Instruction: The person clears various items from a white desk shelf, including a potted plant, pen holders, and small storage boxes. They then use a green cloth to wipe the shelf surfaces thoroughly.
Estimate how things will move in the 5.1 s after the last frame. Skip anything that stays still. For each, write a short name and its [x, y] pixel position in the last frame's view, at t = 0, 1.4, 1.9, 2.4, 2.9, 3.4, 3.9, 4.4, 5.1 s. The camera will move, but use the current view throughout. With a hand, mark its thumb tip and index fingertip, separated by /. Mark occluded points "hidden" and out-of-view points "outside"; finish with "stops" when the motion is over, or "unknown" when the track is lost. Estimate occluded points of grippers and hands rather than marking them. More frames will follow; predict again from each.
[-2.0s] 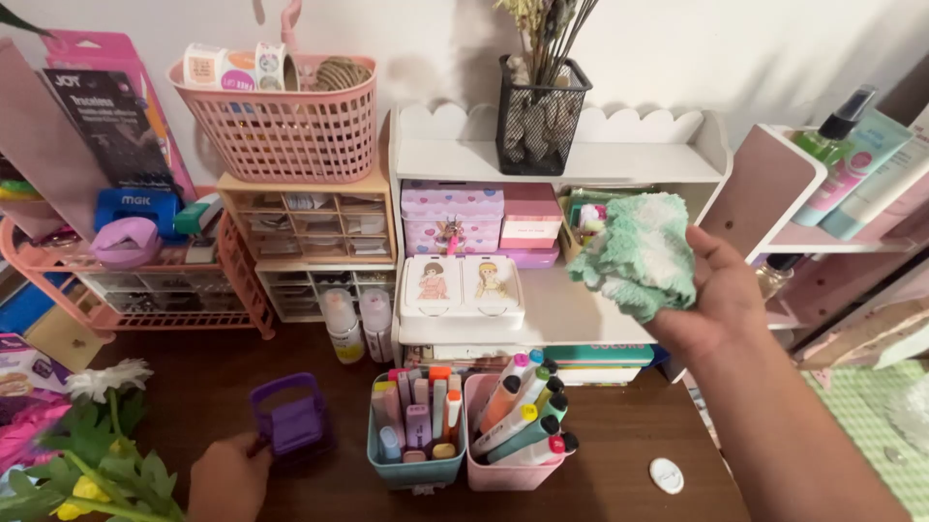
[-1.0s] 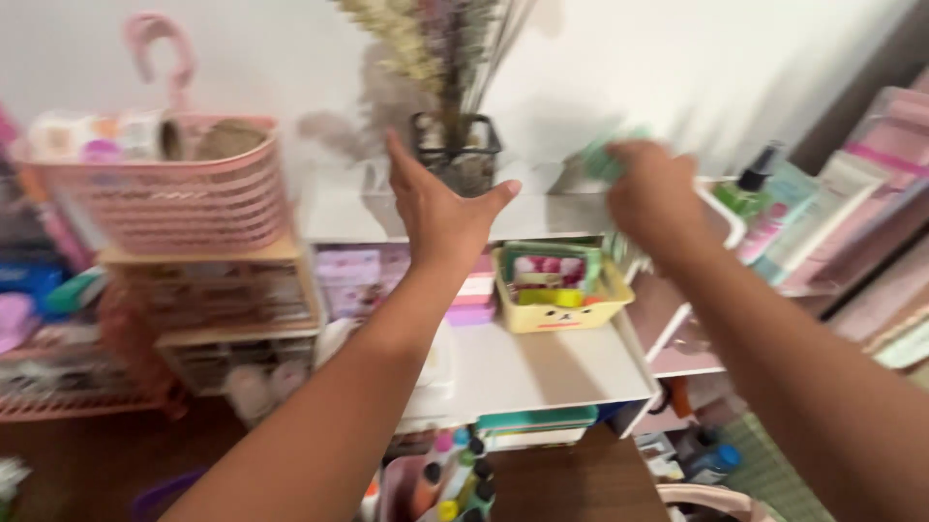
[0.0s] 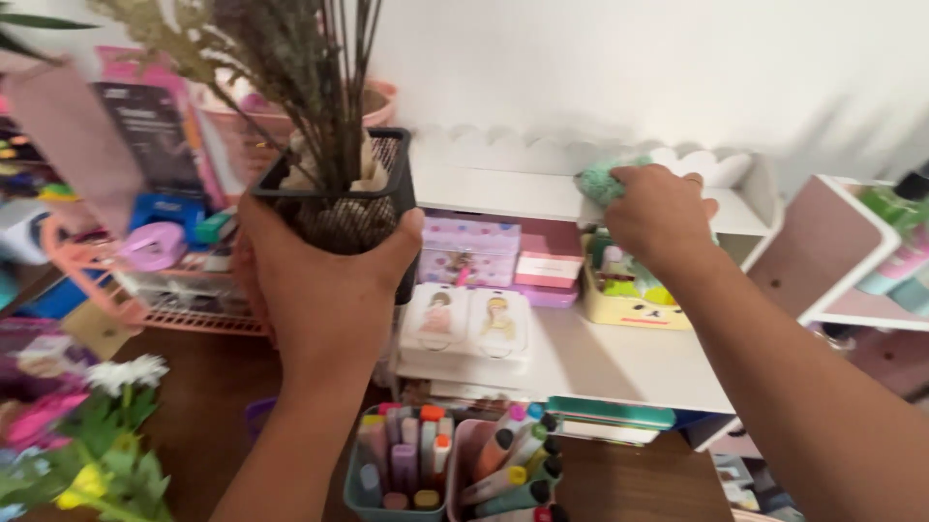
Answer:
green and white cloth: [602, 183] [501, 192] [663, 200] [654, 180] [453, 167] [497, 179] [686, 189] [698, 189] [484, 175]
black mesh pot of dried flowers: [340, 203] [267, 260] [313, 259] [309, 269] [241, 326] [190, 387] [224, 396] [203, 401] [217, 400]
left hand: [414, 215]/[292, 170] [350, 269]/[239, 224] [389, 274]/[272, 219] [385, 285]/[268, 234] [307, 337]/[198, 314] [247, 381]/[163, 367] [272, 401]/[196, 395] [249, 404]/[170, 406] [257, 402]/[174, 410]
right hand: [630, 213]/[613, 178] [538, 220]/[499, 190] [698, 228]/[664, 192] [653, 223]/[670, 199] [461, 206]/[471, 185] [519, 213]/[505, 172] [707, 225]/[689, 185] [716, 222]/[707, 190] [509, 200]/[499, 179]

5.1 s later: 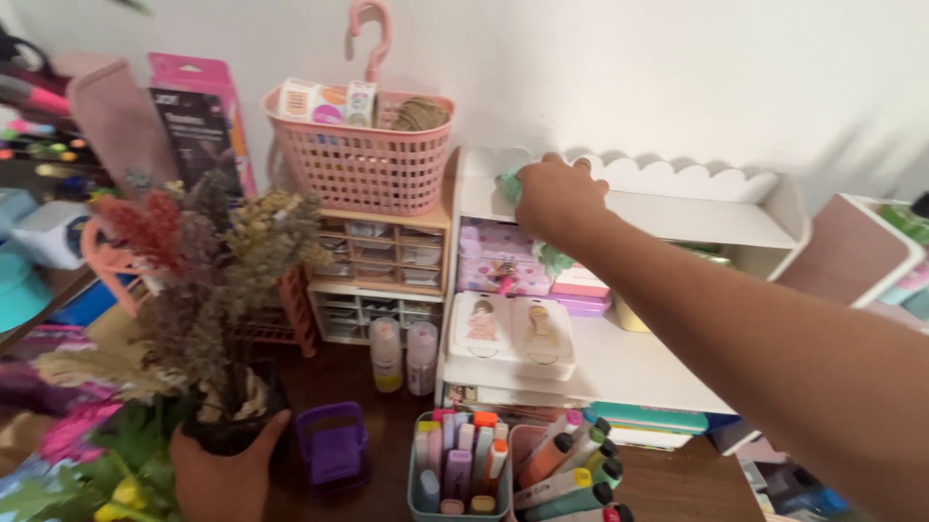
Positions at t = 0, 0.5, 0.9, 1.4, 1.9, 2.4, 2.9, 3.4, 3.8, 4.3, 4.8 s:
green and white cloth: [511, 187] [511, 222] [525, 230] [485, 214] [529, 245] [583, 207] [718, 264] [740, 269] [740, 233] [749, 269] [722, 271]
left hand: [276, 413]/[188, 423] [267, 429]/[183, 427] [236, 450]/[152, 424] [465, 263]/[464, 187] [489, 272]/[471, 193] [503, 263]/[525, 208] [510, 270]/[533, 214] stops
right hand: [536, 211]/[523, 191] [481, 193]/[454, 170] [498, 200]/[454, 181] [500, 226]/[470, 200] [480, 200]/[478, 203] [610, 221]/[605, 211] [716, 216]/[718, 202] [747, 225]/[755, 198] [768, 254]/[781, 222] [737, 218]/[755, 194] [715, 218]/[728, 190]

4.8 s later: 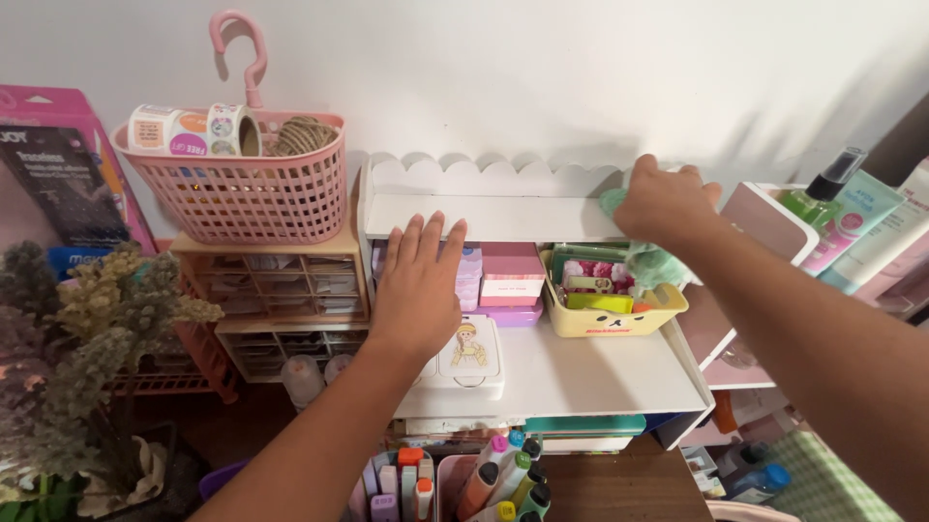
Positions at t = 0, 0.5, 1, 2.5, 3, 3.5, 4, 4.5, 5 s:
green and white cloth: [650, 261] [532, 255] [447, 256] [502, 228] [604, 246] [598, 223] [532, 206] [434, 204] [384, 192]
left hand: [438, 287]/[458, 222] [415, 304]/[431, 245] [356, 319]/[366, 257] [415, 290]/[429, 223] [425, 296]/[441, 229] [429, 297]/[437, 229] [436, 303]/[438, 229] [404, 305]/[394, 230] [365, 311]/[357, 245]
right hand: [638, 209]/[650, 179] [521, 204]/[525, 179] [419, 209]/[427, 179] [533, 237]/[518, 208] [605, 222]/[613, 198] [615, 213]/[611, 196] [525, 216]/[539, 201] [430, 216]/[441, 213] [371, 210]/[388, 208]

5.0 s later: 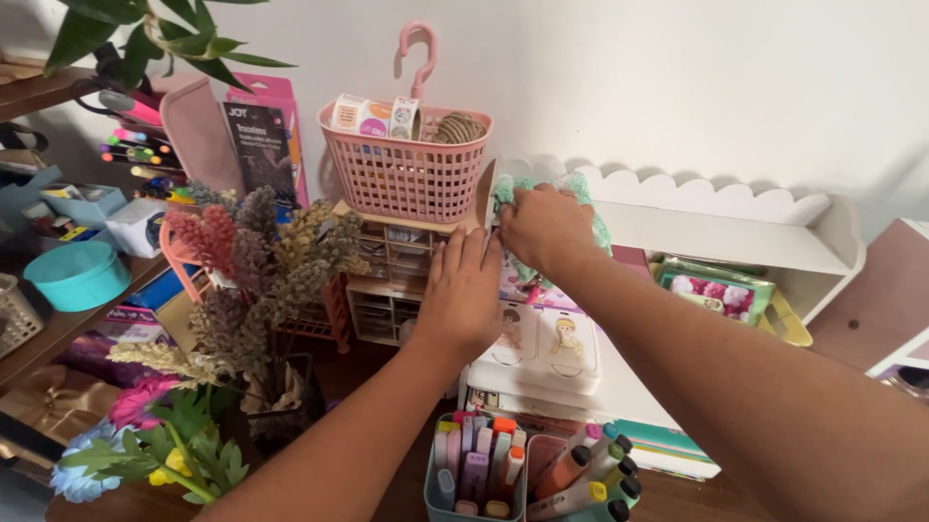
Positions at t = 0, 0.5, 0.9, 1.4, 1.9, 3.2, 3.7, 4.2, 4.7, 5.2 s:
green and white cloth: [520, 194] [595, 214] [701, 230] [762, 237] [694, 228] [542, 205] [670, 224] [771, 231] [732, 223] [577, 206]
left hand: [489, 297]/[491, 237] [545, 292]/[558, 229] [562, 286]/[581, 222] [560, 299]/[568, 232] [534, 295]/[531, 226] [520, 305]/[526, 228] [602, 308]/[617, 234] [590, 307]/[600, 236] [574, 323]/[570, 246] [509, 341]/[493, 273]
right hand: [507, 209]/[519, 209] [603, 224]/[605, 225] [707, 240]/[707, 242] [773, 248]/[774, 240] [699, 242]/[700, 227] [550, 218]/[554, 215] [679, 241]/[678, 238] [779, 243]/[776, 241] [729, 241]/[736, 233] [581, 228]/[588, 222]

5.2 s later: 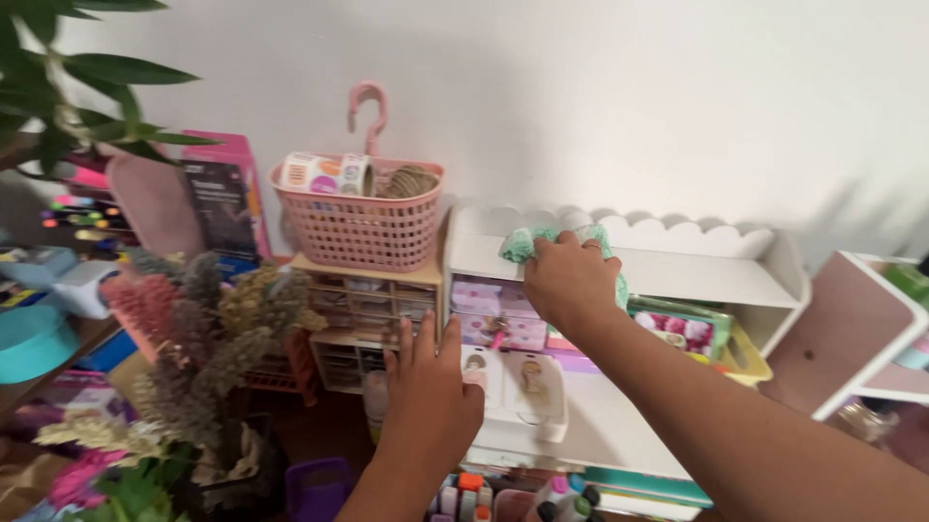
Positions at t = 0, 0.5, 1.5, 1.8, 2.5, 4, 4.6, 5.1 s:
green and white cloth: [531, 244] [463, 241] [598, 317] [529, 203] [494, 215] [627, 226] [669, 242] [688, 272]
left hand: [467, 385]/[449, 315] [438, 379]/[423, 307] [495, 331]/[501, 268] [491, 327]/[496, 266] [492, 332]/[496, 267] [478, 332]/[496, 268] [485, 334]/[497, 270] [476, 349]/[463, 325]
right hand: [535, 266]/[543, 259] [477, 260]/[467, 234] [593, 301]/[571, 276] [545, 208]/[521, 186] [514, 235]/[488, 205] [659, 253]/[622, 214] [704, 266]/[661, 231] [713, 292]/[687, 268]

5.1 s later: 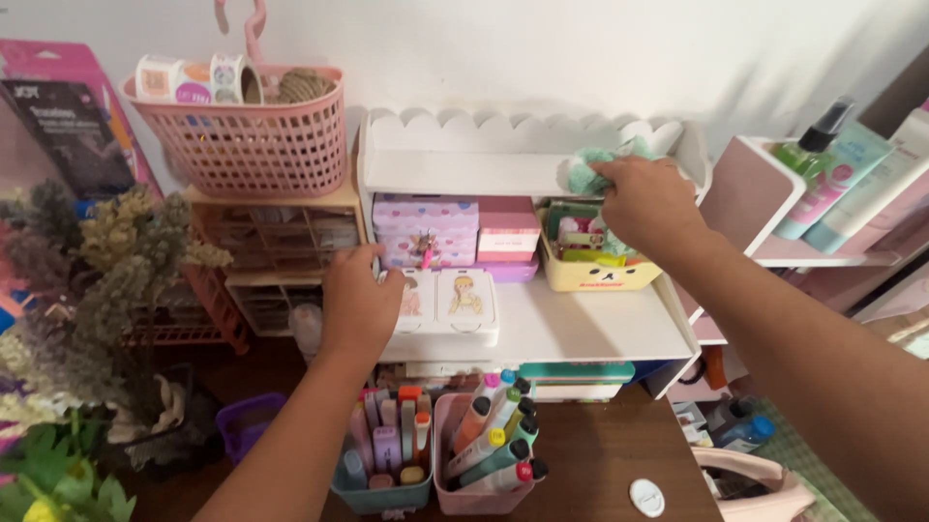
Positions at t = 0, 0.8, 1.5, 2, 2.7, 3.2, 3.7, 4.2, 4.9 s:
green and white cloth: [595, 171] [622, 217] [552, 315] [583, 329] [584, 333] [601, 347] [594, 368] [593, 400] [573, 427]
small purple plastic holder: [250, 426] [250, 426] [250, 426] [250, 426] [266, 442] [260, 362] [232, 358] stops
left hand: [395, 270]/[380, 248] [431, 303]/[407, 290] [377, 302]/[371, 300] [438, 438]/[416, 437] [238, 398]/[249, 385] [231, 336]/[241, 337] [315, 359]/[314, 357] [417, 420]/[375, 390] [388, 422]/[354, 395]
right hand: [616, 188]/[594, 168] [625, 168]/[611, 141] [545, 264]/[533, 282] [579, 275]/[559, 294] [586, 286]/[560, 306] [603, 291]/[575, 307] [596, 318]/[572, 336] [608, 348]/[580, 360] [570, 391]/[560, 381]

